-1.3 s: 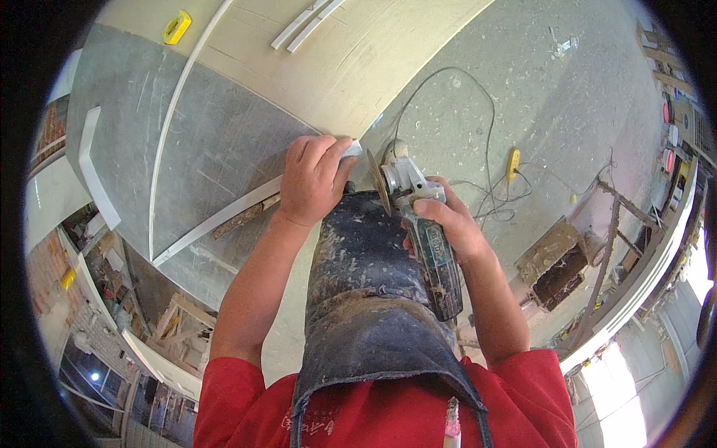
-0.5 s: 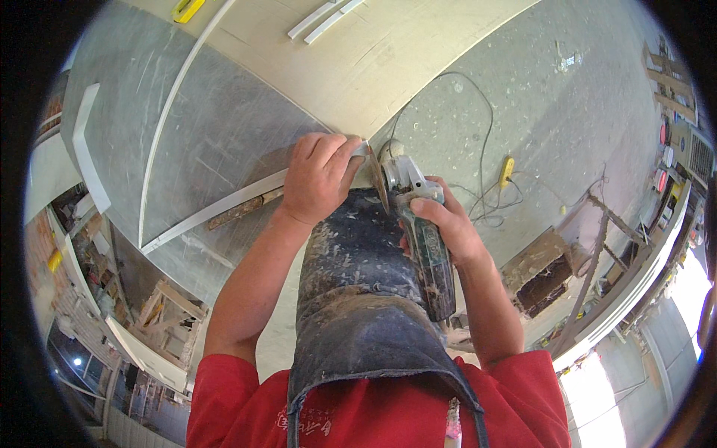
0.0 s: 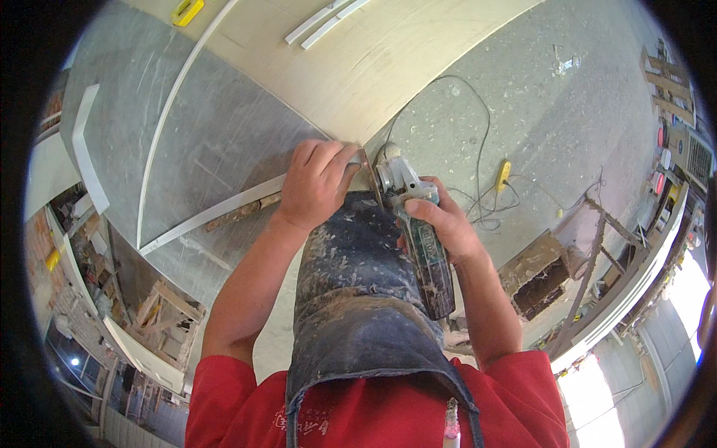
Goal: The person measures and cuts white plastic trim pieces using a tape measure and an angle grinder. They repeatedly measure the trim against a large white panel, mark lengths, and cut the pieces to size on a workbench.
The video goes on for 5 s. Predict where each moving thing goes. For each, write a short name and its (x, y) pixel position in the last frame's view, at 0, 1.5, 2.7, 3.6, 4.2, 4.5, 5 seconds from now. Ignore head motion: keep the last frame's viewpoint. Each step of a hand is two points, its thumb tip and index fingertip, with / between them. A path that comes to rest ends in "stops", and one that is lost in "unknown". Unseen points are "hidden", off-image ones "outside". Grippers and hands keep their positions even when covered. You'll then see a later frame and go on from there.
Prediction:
green and silver angle grinder: (419, 231) (440, 181) (432, 193) (417, 153) (359, 214) (343, 201) (358, 201)
left hand: (351, 169)/(355, 147) (326, 182)/(325, 164) (322, 183)/(322, 165) (312, 187)/(313, 170) (325, 171)/(328, 155) stops
right hand: (410, 200)/(409, 185) (423, 178)/(417, 146) (410, 183)/(406, 153) (408, 161)/(387, 131) (363, 197)/(387, 181) (347, 187)/(374, 174) (361, 179)/(383, 158)

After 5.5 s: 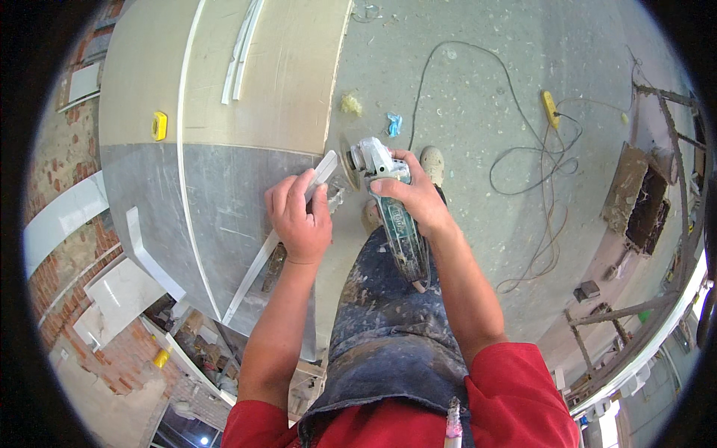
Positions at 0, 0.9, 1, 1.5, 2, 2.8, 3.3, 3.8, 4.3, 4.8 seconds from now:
green and silver angle grinder: (394, 211) (361, 204) (361, 204) (412, 187) (419, 160) (474, 225) (497, 267) (509, 276) (504, 250) (512, 232)
long straight white trim strip: (272, 239) (274, 238) (273, 237) (273, 237) (277, 233) (268, 252) (274, 241) (254, 255) (258, 339) (224, 358)
left hand: (321, 187)/(311, 171) (320, 188)/(309, 172) (320, 188)/(309, 172) (320, 195)/(309, 177) (322, 202)/(312, 185) (304, 224)/(282, 198) (264, 272)/(254, 260) (251, 279)/(239, 273) (225, 368)/(218, 383) (215, 358)/(219, 359)
right hand: (375, 182)/(384, 154) (358, 183)/(380, 161) (358, 180)/(379, 158) (391, 162)/(383, 154) (396, 156)/(381, 145) (469, 184)/(462, 187) (509, 228)/(496, 227) (535, 241)/(512, 234) (529, 212)/(501, 210) (524, 187)/(500, 194)

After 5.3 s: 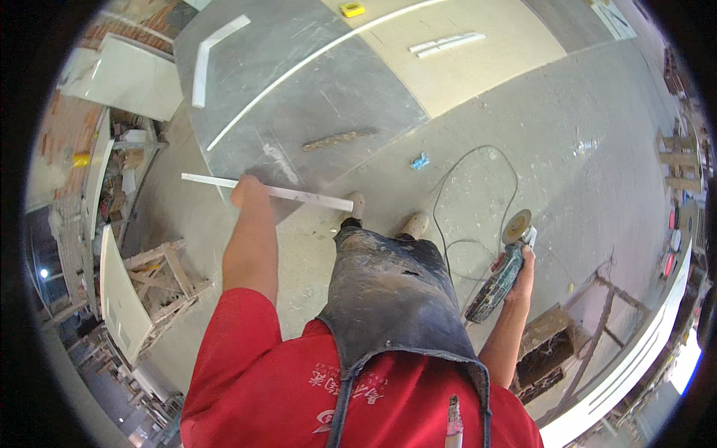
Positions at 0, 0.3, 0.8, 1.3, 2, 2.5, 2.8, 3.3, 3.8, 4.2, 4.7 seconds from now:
green and silver angle grinder: (502, 271) (489, 272) (434, 272) (411, 266) (413, 263) (411, 262) (412, 259) (408, 262) (403, 259) (414, 254) (425, 248)
long straight white trim strip: (267, 190) (274, 181) (292, 184) (302, 186) stops
left hand: (247, 177)/(251, 183) (257, 173)/(256, 176) (308, 192)/(300, 172) (333, 199)/(338, 185) (334, 200)/(340, 186) (334, 200)/(339, 186) (333, 200)/(339, 187) (334, 201)/(339, 189) (335, 202)/(341, 188) (341, 204)/(345, 188) (343, 204)/(347, 189)
right hand: (528, 247)/(509, 247) (511, 249)/(495, 250) (443, 240)/(428, 245) (414, 234)/(404, 234) (415, 233)/(405, 232) (413, 232)/(401, 233) (414, 229)/(403, 228) (404, 231)/(399, 231) (398, 229)/(395, 228) (413, 226)/(414, 225) (417, 227)/(421, 219)

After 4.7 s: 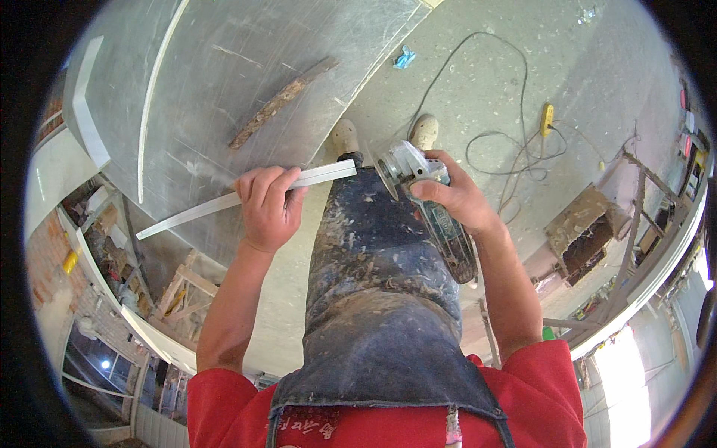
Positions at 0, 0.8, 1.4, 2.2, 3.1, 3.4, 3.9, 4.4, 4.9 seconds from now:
green and silver angle grinder: (432, 208) (438, 145) (425, 212) (428, 147) (423, 199) (391, 189) (367, 186) (394, 192) (380, 190)
long straight white trim strip: (245, 196) (241, 195) (241, 198) (246, 193) (258, 180) (264, 178) stops
left hand: (303, 187)/(297, 171) (303, 187)/(296, 171) (302, 189)/(294, 172) (300, 187)/(293, 171) (309, 165)/(304, 146) (324, 152)/(319, 133) (323, 149)/(315, 132) stops
right hand: (413, 189)/(417, 160) (415, 161)/(402, 115) (406, 196)/(408, 166) (408, 150)/(390, 127) (420, 176)/(422, 153) (404, 163)/(423, 149) (375, 161)/(390, 146) (398, 164)/(401, 142) (388, 160)/(394, 143)

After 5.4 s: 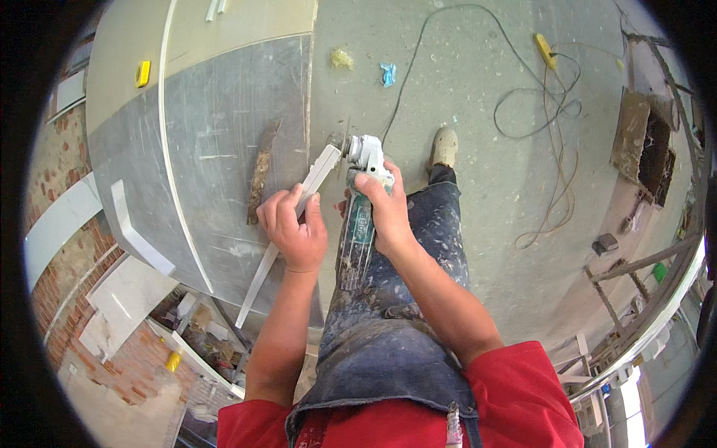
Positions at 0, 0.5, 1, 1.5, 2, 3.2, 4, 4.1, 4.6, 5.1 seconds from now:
green and silver angle grinder: (361, 206) (388, 192) (472, 184) (260, 89) (265, 64) hidden hidden hidden hidden hidden
long straight white trim strip: (280, 237) (278, 238) (274, 248) (252, 380) outside (343, 418) (306, 412) (305, 410) (299, 406) (327, 428)
left hand: (315, 196)/(299, 187) (315, 196)/(299, 186) (322, 195)/(304, 184) (262, 383)/(250, 371) outside (400, 424)/(398, 416) (385, 422)/(385, 419) (382, 422)/(382, 419) (361, 423)/(361, 421) (329, 432)/(323, 433)
right hand: (360, 176)/(373, 160) (367, 160)/(377, 146) (477, 135)/(441, 149) (277, 92)/(287, 102) (359, 80)/(313, 44) (333, 409)/(326, 406) (319, 410)/(311, 408) (318, 409)/(310, 407) (317, 412)/(312, 411) (328, 424)/(325, 424)

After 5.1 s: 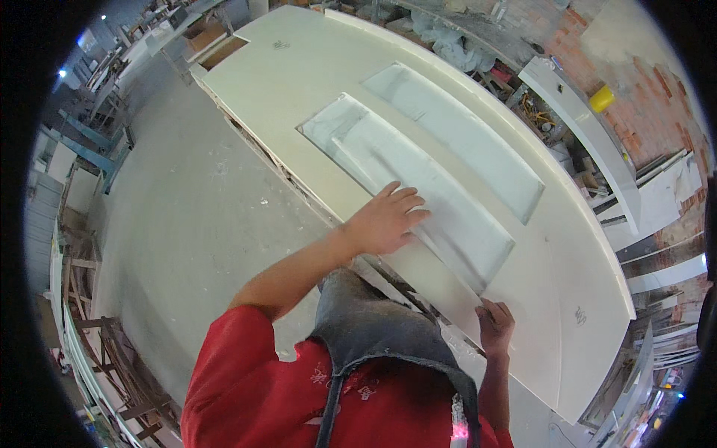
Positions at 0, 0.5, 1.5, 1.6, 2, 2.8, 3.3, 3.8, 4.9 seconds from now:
long straight white trim strip: (412, 224) (379, 196) (391, 214) (393, 213) (395, 216) (397, 218) (395, 216) (396, 218) (390, 207)
left hand: (412, 233)/(427, 212) (355, 192)/(359, 189) (349, 179)/(352, 179) (347, 177)/(350, 177) (344, 173)/(348, 172) (338, 166)/(341, 167) (337, 165)/(340, 164) (342, 169)/(343, 168) (362, 192)/(372, 184)
right hand: (480, 310)/(483, 301) (442, 274)/(443, 266) (431, 257)/(432, 252) (428, 256)/(429, 252) (425, 255)/(422, 249) (418, 249)/(413, 241) (416, 249)/(413, 241) (419, 251)/(417, 241) (439, 253)/(439, 245)

